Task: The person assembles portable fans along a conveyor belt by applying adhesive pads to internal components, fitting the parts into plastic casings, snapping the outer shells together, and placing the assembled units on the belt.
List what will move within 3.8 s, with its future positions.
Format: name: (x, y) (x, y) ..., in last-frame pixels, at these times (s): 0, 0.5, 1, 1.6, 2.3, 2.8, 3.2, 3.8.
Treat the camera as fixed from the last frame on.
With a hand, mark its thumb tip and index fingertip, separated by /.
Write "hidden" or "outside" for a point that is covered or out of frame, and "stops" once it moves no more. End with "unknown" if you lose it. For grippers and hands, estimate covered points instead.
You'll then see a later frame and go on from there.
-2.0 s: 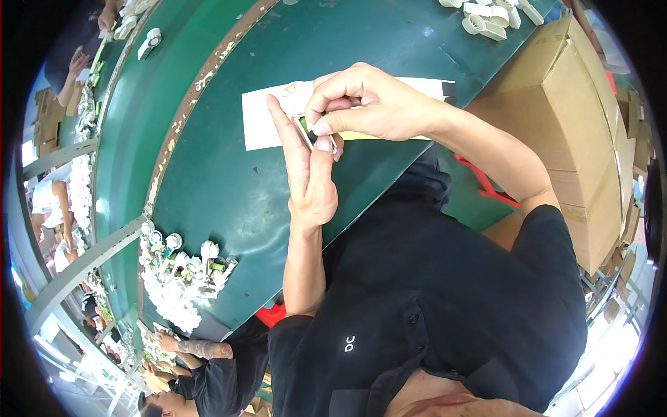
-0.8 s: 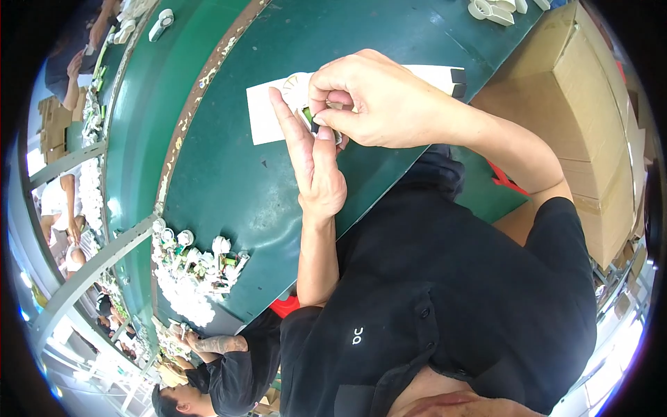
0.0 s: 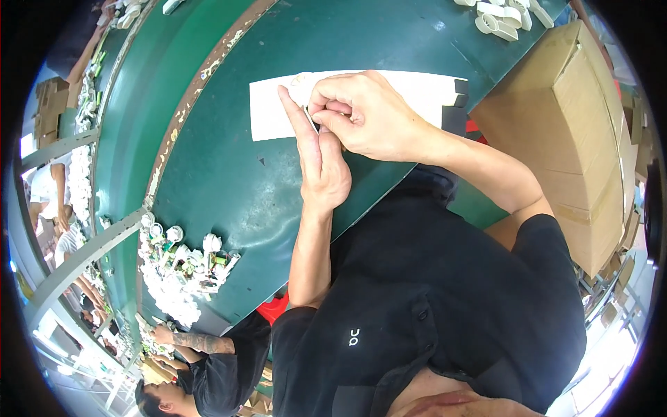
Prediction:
white portable fan: (306, 100) (313, 106) (331, 96) (331, 107) (343, 106) (348, 103) (347, 102) (340, 100)
left hand: (322, 128)/(272, 91) (332, 126)/(286, 90) (343, 124)/(302, 63) (328, 116)/(293, 73) (329, 119)/(300, 77) (349, 106)/(320, 71) (350, 110)/(325, 75) (355, 114)/(309, 75)
right hand: (321, 114)/(325, 112) (337, 125)/(337, 118) (404, 136)/(398, 53) (388, 107)/(381, 65) (382, 108)/(372, 58) (364, 100)/(371, 75) (359, 89)/(365, 70) (359, 91)/(364, 73)

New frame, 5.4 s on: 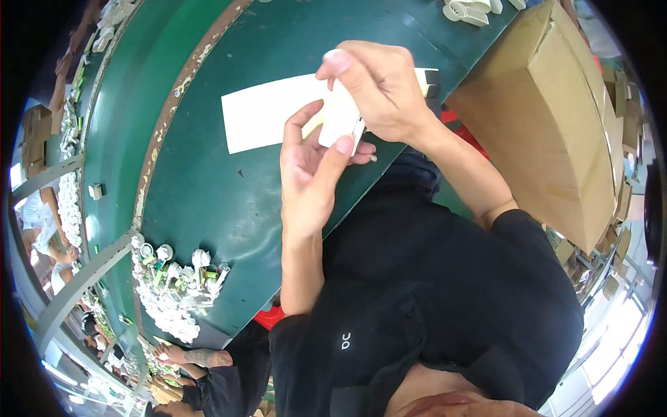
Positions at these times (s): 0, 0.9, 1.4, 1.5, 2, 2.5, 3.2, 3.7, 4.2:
white portable fan: (342, 113) (362, 120) (298, 112) (291, 114) (255, 100) (142, 76) hidden hidden hidden
fan front assembly with green battery: hidden hidden hidden hidden (185, 265) (185, 265) (185, 265) (189, 280) (210, 234)
left hand: (356, 140)/(338, 105) (370, 146)/(343, 110) (290, 137)/(312, 100) (287, 137)/(305, 98) (269, 120)/(267, 95) (154, 75)/(147, 85) (191, 178)/(177, 171) (206, 276)/(197, 265) (227, 237)/(222, 224)
right hand: (332, 60)/(327, 74) (355, 51)/(359, 80) (398, 16)/(372, 25) (400, 33)/(384, 45) (376, 48)/(368, 59) (357, 66)/(356, 70) (355, 60)/(356, 62) (272, 162)/(265, 158) (259, 225)/(233, 190)

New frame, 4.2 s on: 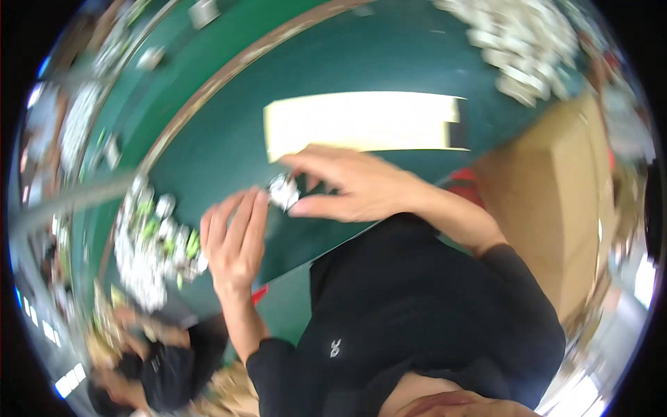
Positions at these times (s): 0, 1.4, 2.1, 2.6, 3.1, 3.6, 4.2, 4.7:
fan front assembly with green battery: (281, 193) (543, 140) (466, 157) (443, 121) (446, 130) (443, 102) stops
white plastic fan casing: hidden (481, 89) (393, 131) (404, 149) (404, 136) (405, 142) (398, 137) (392, 132)
left hand: (257, 210)/(261, 195) (474, 94)/(465, 71) (387, 103)/(408, 104) (407, 125)/(427, 126) (395, 121)/(415, 107) (399, 152)/(421, 116) (405, 153)/(404, 104) (398, 152)/(390, 92)
right hand: (301, 209)/(284, 166) (545, 159)/(543, 130) (484, 157)/(471, 130) (462, 116)/(445, 98) (464, 120)/(449, 104) (460, 93)/(439, 79) (450, 87)/(448, 93) (449, 91)/(446, 96)

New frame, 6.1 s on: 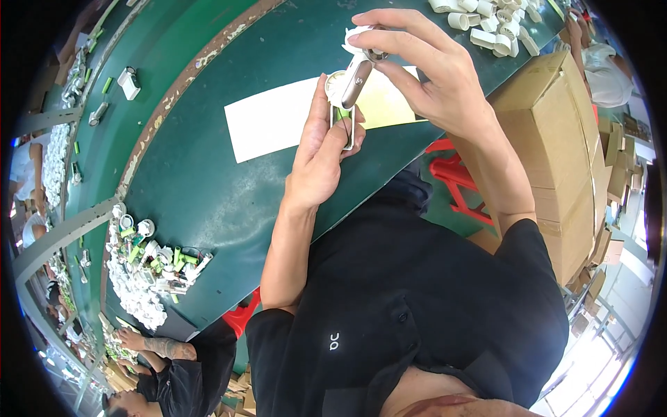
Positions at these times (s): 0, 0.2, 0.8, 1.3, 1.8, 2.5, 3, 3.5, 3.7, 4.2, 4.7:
fan front assembly with green battery: (359, 68) (350, 68) (361, 73) (368, 65) (347, 77) (358, 75) (359, 72) hidden hidden hidden hidden
white plastic fan casing: (341, 111) (337, 110) (326, 100) (331, 107) (328, 110) (342, 106) (343, 104) (347, 105) (347, 104) (340, 103) (325, 103)
black adhesive pad: hidden hidden hidden hidden hidden (421, 99) (447, 86) (361, 123) (361, 123) (351, 124) (340, 122)
left hand: (345, 122)/(327, 75) (342, 120)/(328, 73) (330, 109)/(305, 69) (342, 126)/(312, 79) (330, 118)/(319, 82) (347, 117)/(328, 80) (346, 118)/(325, 81) (350, 127)/(319, 78) (352, 127)/(317, 78) (350, 133)/(311, 83) (344, 130)/(301, 88)
right hand: (379, 59)/(352, 42) (373, 60)/(349, 43) (381, 67)/(364, 49) (386, 64)/(372, 42) (405, 75)/(394, 49) (427, 111)/(417, 95) (450, 75)/(448, 73) (370, 118)/(375, 117) (372, 115)/(377, 110) (360, 113)/(363, 113) (354, 113)/(351, 116)

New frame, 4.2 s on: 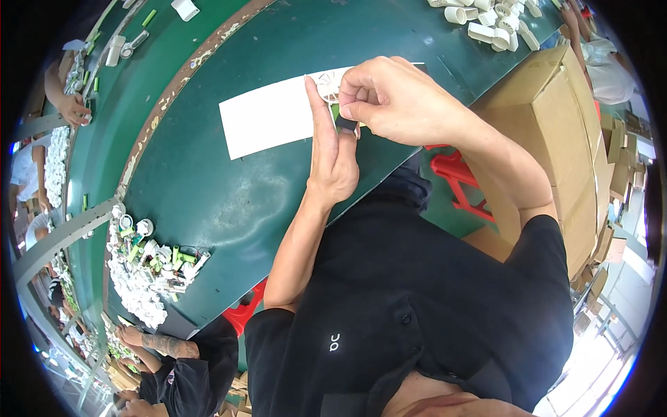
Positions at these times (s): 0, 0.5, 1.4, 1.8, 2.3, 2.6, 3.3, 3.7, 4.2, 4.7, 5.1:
fan front assembly with green battery: hidden hidden hidden hidden hidden hidden hidden hidden (358, 89) (347, 120) (357, 126)
white plastic fan casing: (335, 100) (319, 100) (314, 98) (304, 98) (313, 97) (317, 92) (329, 92) (325, 87) (331, 92) (317, 111) (330, 118)
black adhesive pad: (346, 121) (334, 119) (324, 117) (323, 114) (323, 111) (322, 108) hidden hidden (331, 106) (333, 114) (335, 119)
left hand: (345, 130)/(305, 80) (340, 127)/(295, 85) (335, 119)/(288, 86) (325, 119)/(279, 87) (341, 122)/(292, 89) (324, 117)/(296, 73) (345, 119)/(301, 76) (344, 108)/(299, 73) (329, 113)/(303, 66) (315, 118)/(304, 86) (325, 122)/(329, 99)
right hand: (355, 110)/(358, 109) (348, 110)/(345, 113) (325, 108)/(325, 110) (321, 114)/(325, 116) (331, 113)/(339, 114) (335, 122)/(333, 109) (350, 107)/(354, 105) (341, 105)/(345, 93) (383, 103)/(390, 14) (333, 147)/(326, 71) (343, 154)/(344, 82)

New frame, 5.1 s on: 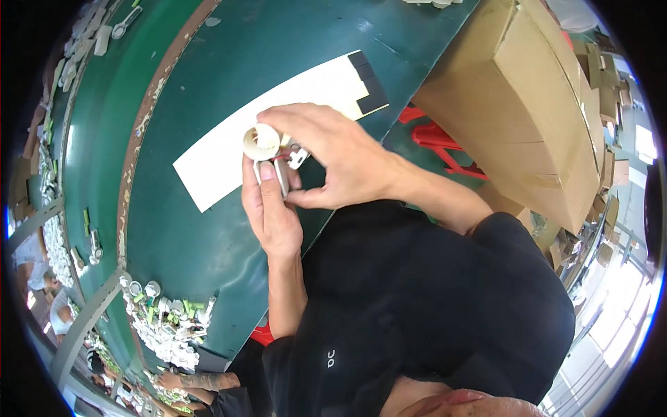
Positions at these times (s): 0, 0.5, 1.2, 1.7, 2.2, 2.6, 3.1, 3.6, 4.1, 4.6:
fan front assembly with green battery: (296, 154) (305, 143) (293, 133) (277, 147) (271, 148) (269, 154) (262, 150) (285, 144) (316, 159) (321, 168)
white plastic fan casing: (266, 156) (275, 147) (260, 156) (256, 159) (249, 164) (244, 169) (240, 162) (266, 150) (297, 159) (301, 165)
left hand: (262, 163)/(263, 133) (273, 159)/(257, 124) (259, 169)/(234, 132) (271, 168)/(227, 134) (269, 170)/(213, 143) (266, 177)/(205, 152) (261, 171)/(210, 137) (287, 175)/(227, 128) (310, 175)/(305, 155) (318, 184)/(309, 159)
right hand: (292, 187)/(261, 120) (299, 180)/(276, 110) (303, 122)/(284, 99) (284, 149)/(277, 118) (281, 151)/(271, 122) (280, 156)/(268, 130) (276, 152)/(264, 132) (288, 133)/(265, 117) (260, 119)/(267, 127) (262, 124)/(277, 132)

